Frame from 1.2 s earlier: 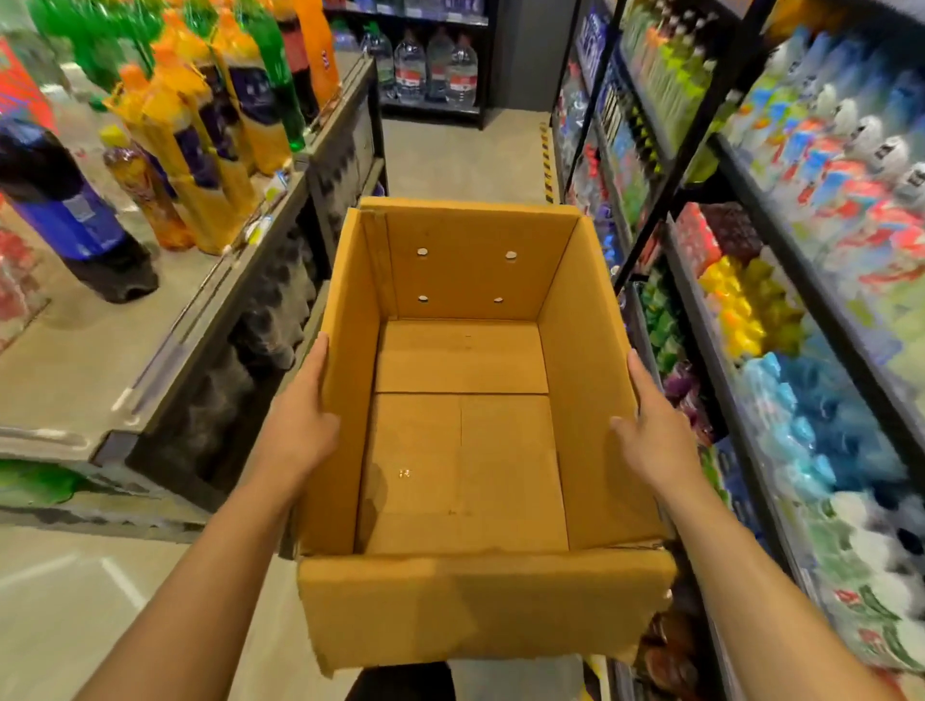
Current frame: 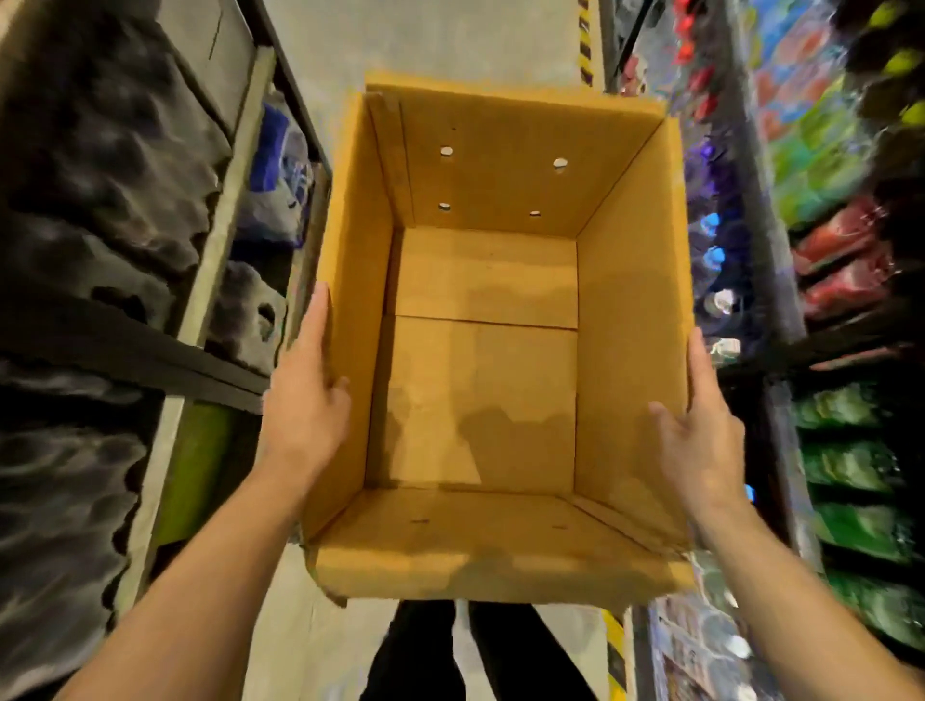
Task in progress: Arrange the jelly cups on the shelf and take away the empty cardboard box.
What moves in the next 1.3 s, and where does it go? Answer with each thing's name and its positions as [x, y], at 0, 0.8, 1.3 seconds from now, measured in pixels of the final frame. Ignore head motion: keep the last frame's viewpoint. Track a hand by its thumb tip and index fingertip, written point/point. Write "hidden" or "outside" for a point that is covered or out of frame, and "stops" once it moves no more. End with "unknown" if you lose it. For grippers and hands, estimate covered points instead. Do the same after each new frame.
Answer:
empty brown cardboard box: [491, 347] [467, 396] [468, 390]
left hand: [340, 371]/[308, 277] [399, 408]/[390, 367] [404, 408]/[394, 369]
right hand: [654, 404]/[703, 330] [540, 421]/[557, 385] [538, 419]/[555, 387]

